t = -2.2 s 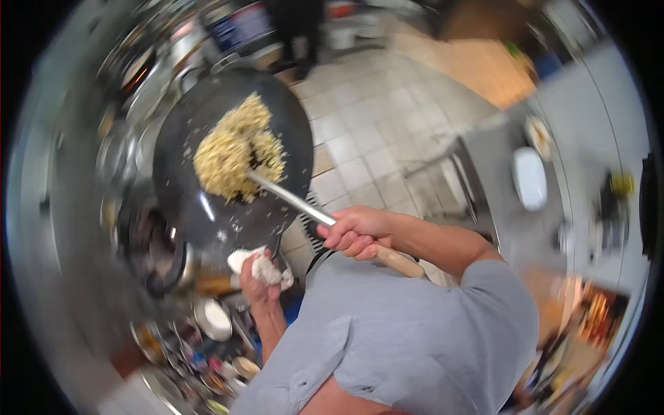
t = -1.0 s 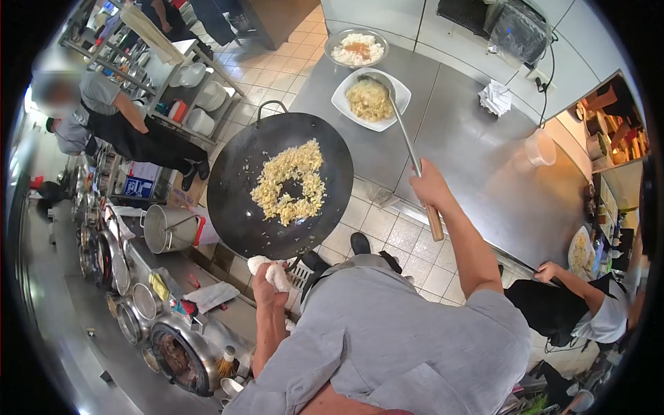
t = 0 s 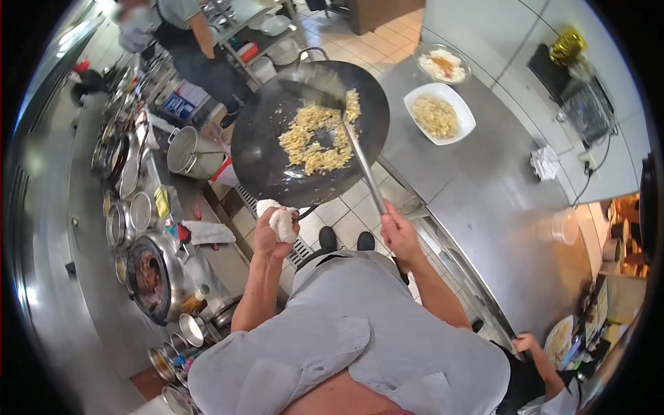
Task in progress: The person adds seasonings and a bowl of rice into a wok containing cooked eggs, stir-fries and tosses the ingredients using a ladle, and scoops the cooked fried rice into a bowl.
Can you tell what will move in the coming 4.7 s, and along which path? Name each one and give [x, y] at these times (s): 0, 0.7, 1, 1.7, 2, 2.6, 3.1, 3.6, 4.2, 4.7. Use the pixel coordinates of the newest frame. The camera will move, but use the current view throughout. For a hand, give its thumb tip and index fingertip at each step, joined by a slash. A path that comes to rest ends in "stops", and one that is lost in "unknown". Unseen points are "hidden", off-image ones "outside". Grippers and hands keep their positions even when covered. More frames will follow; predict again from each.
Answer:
black wok: [310, 135] [258, 164] [242, 163] [252, 188] [250, 192] [242, 180] [259, 174] [265, 174] [268, 172] [245, 153]
long metal ladle with wooden handle: [363, 166] [330, 155] [308, 166] [278, 206] [279, 192] [254, 182] [378, 164] [451, 163] [452, 155] [295, 173]
white cloth: [278, 219] [251, 242] [244, 215] [249, 233] [255, 241] [245, 230] [243, 237] [244, 238] [245, 242] [230, 228]
left hand: [278, 208]/[283, 209] [250, 226]/[256, 224] [244, 206]/[246, 205] [246, 220]/[247, 220] [253, 229]/[254, 228] [248, 226]/[244, 223] [241, 226]/[244, 227] [242, 226]/[246, 228] [247, 233]/[252, 233] [234, 225]/[235, 223]
right hand: [387, 219]/[386, 202] [341, 201]/[347, 183] [317, 194]/[323, 174] [296, 204]/[295, 218] [292, 199]/[289, 194] [263, 181]/[259, 187] [400, 192]/[383, 181] [446, 178]/[455, 170] [442, 185]/[453, 173] [333, 201]/[319, 183]

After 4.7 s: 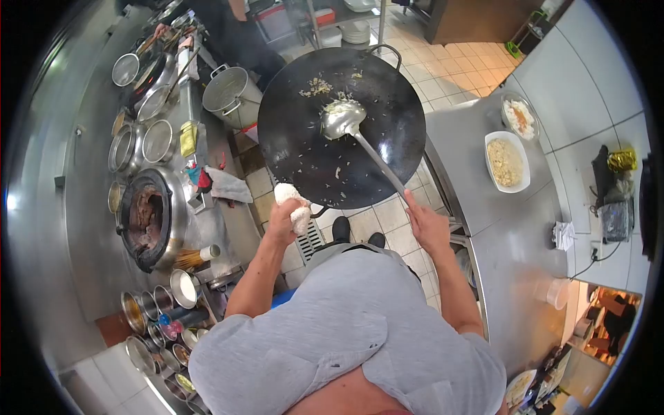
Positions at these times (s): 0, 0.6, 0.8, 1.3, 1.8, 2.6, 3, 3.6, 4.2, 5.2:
black wok: [341, 129] [282, 116] [284, 107] [290, 99] [292, 95] [284, 92] [283, 92] [280, 89] [274, 91] [275, 84]
long metal ladle with wooden handle: [386, 171] [359, 173] [319, 111] [353, 116] [373, 141] [326, 112] [338, 113] [344, 140] [379, 146] [363, 172]
white cloth: [294, 204] [260, 203] [261, 195] [267, 182] [268, 179] [261, 177] [262, 177] [261, 175] [253, 180] [254, 171]
left hand: [301, 203]/[302, 200] [269, 203]/[268, 198] [269, 193]/[267, 190] [275, 181]/[275, 175] [276, 176]/[276, 174] [270, 177]/[267, 174] [270, 176]/[267, 172] [269, 173]/[265, 169] [261, 177]/[258, 173] [262, 169]/[260, 165]
right hand: [413, 212]/[411, 192] [385, 205]/[380, 187] [357, 154]/[348, 131] [376, 157]/[373, 135] [392, 182]/[390, 162] [360, 172]/[356, 151] [357, 171]/[359, 152] [366, 192]/[364, 173] [404, 190]/[398, 171] [397, 213]/[388, 194]

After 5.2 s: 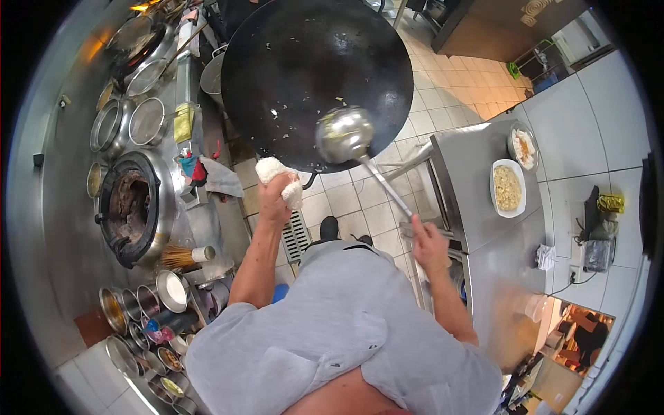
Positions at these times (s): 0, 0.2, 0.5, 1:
black wok: [317, 83] [318, 82] [312, 66] [327, 91]
long metal ladle with wooden handle: [389, 189] [400, 150] [384, 178] [420, 258]
white cloth: [279, 178] [283, 179] [286, 159] [302, 148]
left hand: [289, 177]/[287, 173] [292, 175]/[292, 172] [296, 155]/[292, 149] [306, 142]/[304, 140]
right hand: [417, 232]/[414, 215] [418, 203]/[420, 184] [397, 224]/[401, 205] [432, 274]/[423, 267]

